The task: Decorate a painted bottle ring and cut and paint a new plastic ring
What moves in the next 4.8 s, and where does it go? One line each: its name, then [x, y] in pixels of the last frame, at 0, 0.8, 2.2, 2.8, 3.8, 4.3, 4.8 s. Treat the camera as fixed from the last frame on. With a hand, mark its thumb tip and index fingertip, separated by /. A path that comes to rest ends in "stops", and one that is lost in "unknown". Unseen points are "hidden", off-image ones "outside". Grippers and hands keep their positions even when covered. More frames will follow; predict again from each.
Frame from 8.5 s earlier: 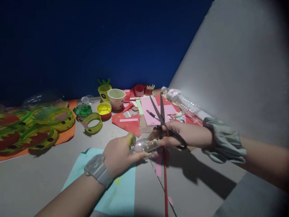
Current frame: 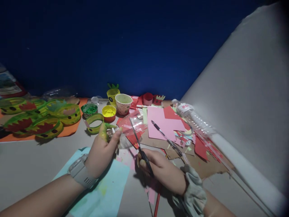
clear plastic bottle top: [129, 131] [129, 130] [128, 126] [127, 127] [129, 123] [128, 125] [127, 127]
left hand: [120, 128]/[114, 133] [120, 129]/[114, 135] [122, 130]/[116, 133] [120, 129]/[114, 132] [118, 125]/[113, 142] stops
right hand: [137, 161]/[144, 169] [138, 156]/[147, 167] [141, 156]/[152, 165] [139, 155]/[147, 164] [143, 155]/[149, 164] [138, 159]/[149, 167] [139, 159]/[149, 167]

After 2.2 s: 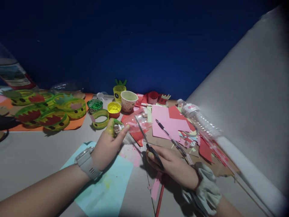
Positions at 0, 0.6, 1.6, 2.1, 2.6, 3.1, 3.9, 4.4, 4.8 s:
left hand: [127, 126]/[120, 129] [126, 125]/[119, 128] [124, 121]/[118, 138] [125, 124]/[118, 138] [127, 124]/[119, 139] [126, 122]/[119, 140] [123, 121]/[117, 137] [127, 124]/[120, 136] [132, 129]/[123, 139]

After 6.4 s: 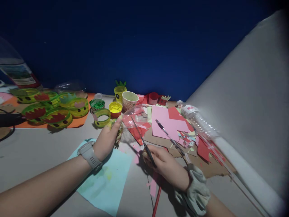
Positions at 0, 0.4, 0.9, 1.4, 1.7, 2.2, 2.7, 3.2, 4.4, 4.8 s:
clear plastic bottle top: [133, 118] [134, 122] [134, 119] [133, 118] [134, 121] [135, 119] [134, 118] [136, 123] [136, 126] [135, 121]
left hand: [121, 116]/[119, 135] [126, 121]/[119, 136] [126, 121]/[120, 135] [123, 119]/[119, 133] [126, 122]/[119, 135] [130, 124]/[123, 135] [125, 121]/[124, 130] [128, 125]/[121, 135] [133, 129]/[124, 135] [129, 124]/[123, 134]
right hand: [143, 150]/[150, 162] [142, 151]/[149, 161] [144, 150]/[150, 159] [144, 150]/[149, 159] [142, 153]/[150, 161] [145, 149]/[152, 159] [143, 150]/[150, 159] [142, 157]/[149, 162] [143, 152]/[151, 159] [142, 150]/[152, 159]

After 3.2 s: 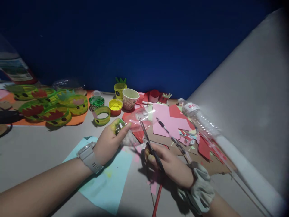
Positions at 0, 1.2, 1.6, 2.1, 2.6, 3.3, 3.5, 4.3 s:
left hand: [129, 122]/[122, 132] [134, 126]/[125, 132] [129, 121]/[124, 131] [130, 121]/[122, 133] [135, 128]/[124, 136] [127, 120]/[122, 131] [125, 117]/[121, 129] [131, 123]/[123, 132]
right hand: [143, 155]/[149, 159] [144, 150]/[152, 156] [143, 148]/[153, 156] [142, 151]/[151, 157] [147, 151]/[155, 159] [145, 149]/[156, 160] [142, 150]/[153, 161] [143, 151]/[150, 158]

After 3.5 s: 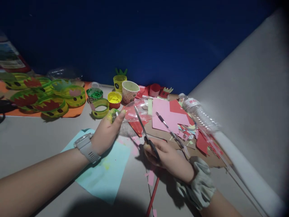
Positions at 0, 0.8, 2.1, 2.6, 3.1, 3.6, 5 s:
black-handled scissors: [146, 134] [148, 135] [148, 134] [145, 133] [152, 135] [153, 138] [146, 135]
clear plastic bottle top: [135, 110] [135, 113] hidden [136, 112] [136, 116] [138, 124] [134, 114]
left hand: [124, 110]/[120, 122] [131, 117]/[122, 125] unknown
right hand: [141, 144]/[152, 154] [142, 145]/[149, 152] [142, 144]/[153, 153] [139, 148]/[147, 153] [144, 148]/[148, 150] [150, 143]/[154, 156] [139, 146]/[145, 153]

